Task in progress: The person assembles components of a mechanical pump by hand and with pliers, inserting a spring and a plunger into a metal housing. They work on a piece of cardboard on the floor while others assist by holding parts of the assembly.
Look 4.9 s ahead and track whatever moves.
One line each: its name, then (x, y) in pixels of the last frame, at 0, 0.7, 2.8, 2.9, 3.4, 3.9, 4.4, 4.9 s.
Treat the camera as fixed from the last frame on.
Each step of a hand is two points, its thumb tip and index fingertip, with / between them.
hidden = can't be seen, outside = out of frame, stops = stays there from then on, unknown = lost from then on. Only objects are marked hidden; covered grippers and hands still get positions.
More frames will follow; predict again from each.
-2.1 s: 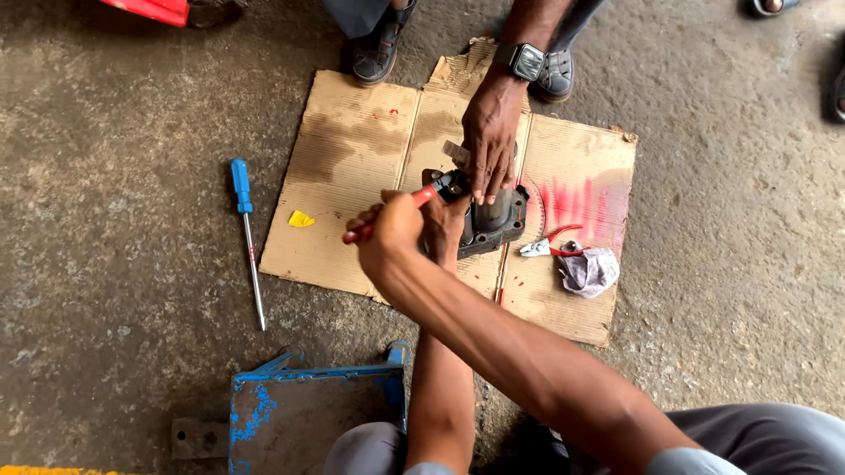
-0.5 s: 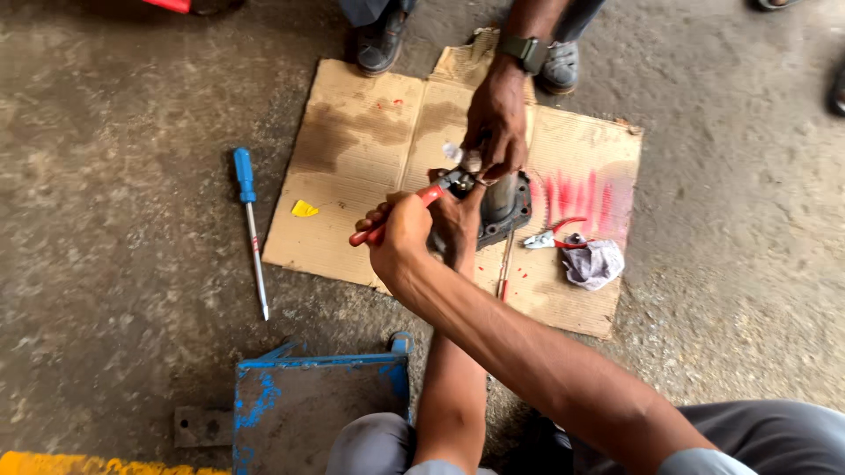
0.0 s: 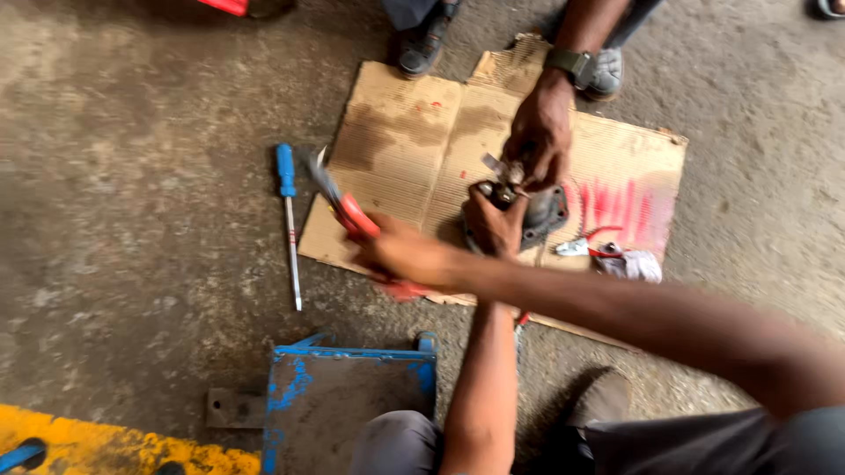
red-handled combination pliers: (354, 218) (599, 285) (624, 182) stops
blue-handled screwdriver: (289, 218) (289, 218) (318, 177) (343, 164) (597, 398) outside outside outside
dark metal pump housing: (526, 215) (523, 211) (535, 192) (542, 136) stops
left hand: (525, 191)/(487, 187) (526, 184)/(508, 167) (355, 221)/(360, 230) (375, 245)/(382, 259) outside outside outside outside
right hand: (353, 256)/(344, 237) (612, 308)/(605, 294) (492, 193)/(464, 191) (476, 138)/(438, 130) (669, 305)/(622, 314) outside/(505, 472) outside outside

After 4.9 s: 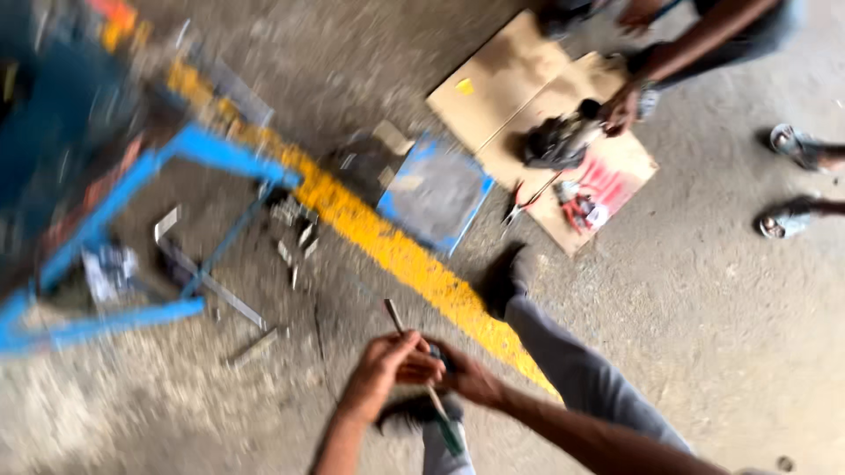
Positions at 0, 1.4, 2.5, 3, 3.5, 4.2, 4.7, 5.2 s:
blue-handled screwdriver: (436, 354) (643, 165) (636, 125) (644, 126) (645, 124) (645, 125) (640, 120) (634, 126)
green-handled screwdriver: (429, 389) (674, 83) (648, 63) (661, 60) (660, 53) (649, 66) stops
left hand: (406, 332)/(423, 346) (598, 162)/(594, 168) (591, 149)/(590, 160) (597, 145)/(592, 157) (601, 144)/(585, 148) (602, 154)/(590, 155) stops
right hand: (440, 380)/(428, 341) (647, 178)/(646, 172) (650, 135)/(648, 137) (659, 134)/(657, 135) (664, 135)/(656, 135) (664, 133)/(656, 133) (660, 138)/(657, 139) (657, 141)/(650, 136)

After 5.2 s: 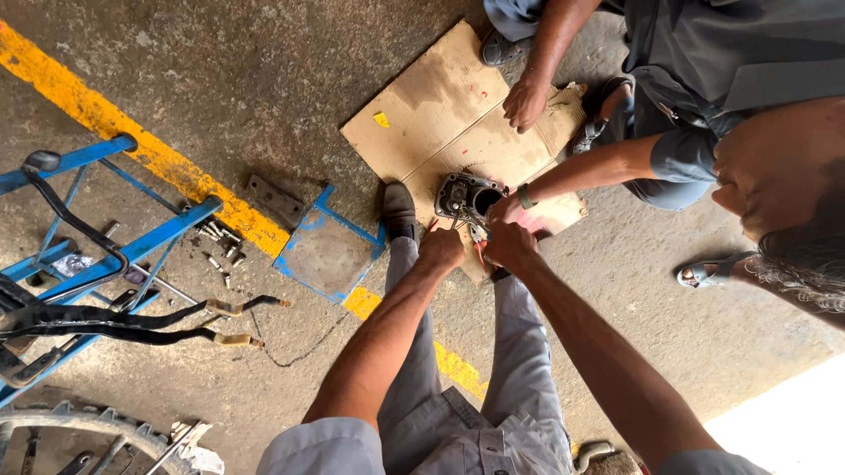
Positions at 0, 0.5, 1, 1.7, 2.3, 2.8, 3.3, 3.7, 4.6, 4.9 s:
blue-handled screwdriver: (481, 224) (479, 223) (474, 224) (487, 232) (491, 217) (495, 217) (489, 222) (489, 225) (505, 225) (511, 313)
green-handled screwdriver: (453, 224) (453, 221) (452, 220) (448, 220) (451, 221) (453, 222) hidden hidden (452, 229) (432, 360)
left hand: (454, 252)/(448, 246) (452, 252)/(448, 243) (453, 247)/(447, 244) (453, 245)/(447, 239) (451, 244)/(442, 236) (441, 245)/(433, 240) (446, 241)/(438, 234) (446, 238)/(439, 232) (438, 260)/(431, 259) (432, 341)/(430, 336)
right hand: (496, 247)/(498, 231) (489, 250)/(492, 235) (485, 244)/(486, 238) (496, 242)/(496, 234) (498, 223)/(505, 228) (504, 227)/(511, 236) (499, 230)/(504, 234) (498, 234)/(502, 234) (510, 235)/(509, 225) (527, 331)/(520, 311)

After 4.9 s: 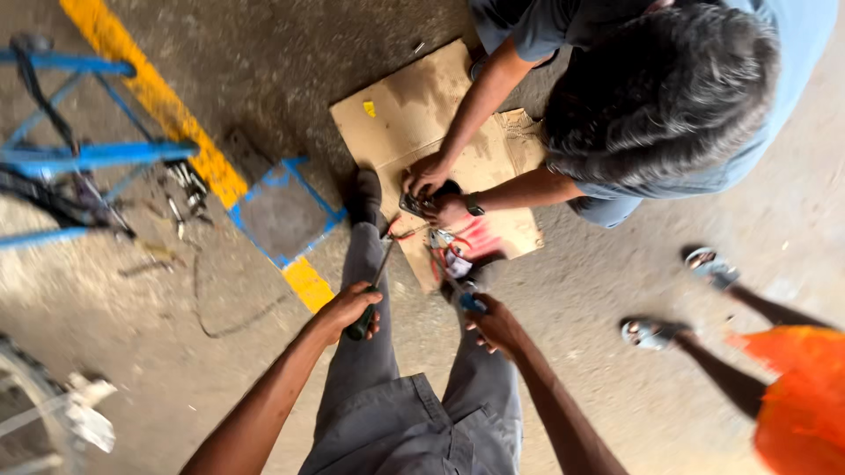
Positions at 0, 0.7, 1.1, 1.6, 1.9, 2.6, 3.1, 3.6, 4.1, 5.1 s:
blue-handled screwdriver: (461, 292) (410, 327) (360, 322) (404, 288) (447, 273) (425, 280) (393, 299) stops
green-handled screwdriver: (374, 288) (339, 369) (262, 369) (312, 313) (365, 263) (353, 302) stops
dark metal pump housing: (429, 201) (429, 201) (429, 201) (429, 201) (429, 201) (429, 201) (386, 245) (365, 277) (359, 294) (359, 294)
metal coil spring: hidden hidden hidden hidden hidden (405, 222) (405, 222) (405, 222) (405, 222) (412, 243)
left hand: (380, 297)/(380, 295) (363, 363)/(367, 360) (296, 362)/(301, 361) (322, 328)/(323, 318) (357, 269)/(369, 265) (377, 251)/(382, 249) (398, 213)/(410, 211) (409, 208)/(410, 209) (412, 201)/(411, 200) (385, 239)/(393, 232)
right hand: (471, 313)/(470, 298) (432, 346)/(437, 329) (386, 330)/(389, 321) (415, 306)/(424, 291) (440, 291)/(448, 283) (416, 264)/(428, 264) (405, 245)/(409, 235) (384, 259)/(392, 247) (381, 261)/(388, 249) (397, 255)/(410, 240)

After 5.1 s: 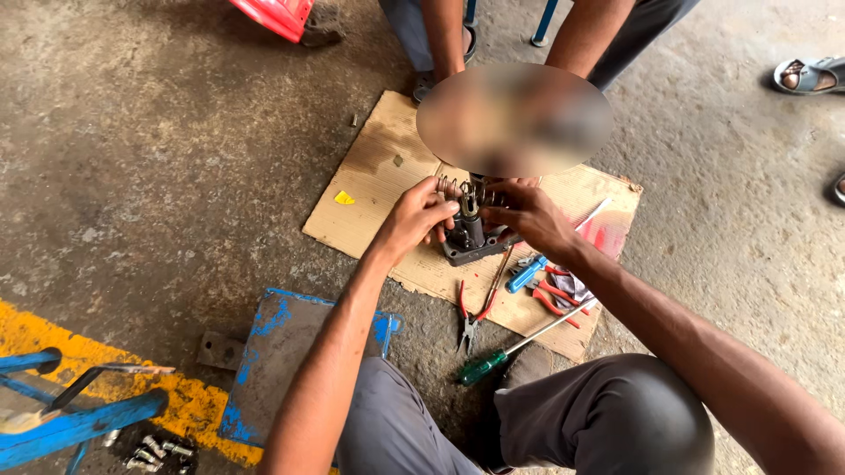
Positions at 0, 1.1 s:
metal coil spring: (492, 198) (477, 162)
right hand: (487, 210)/(483, 190) (463, 222)/(486, 125)

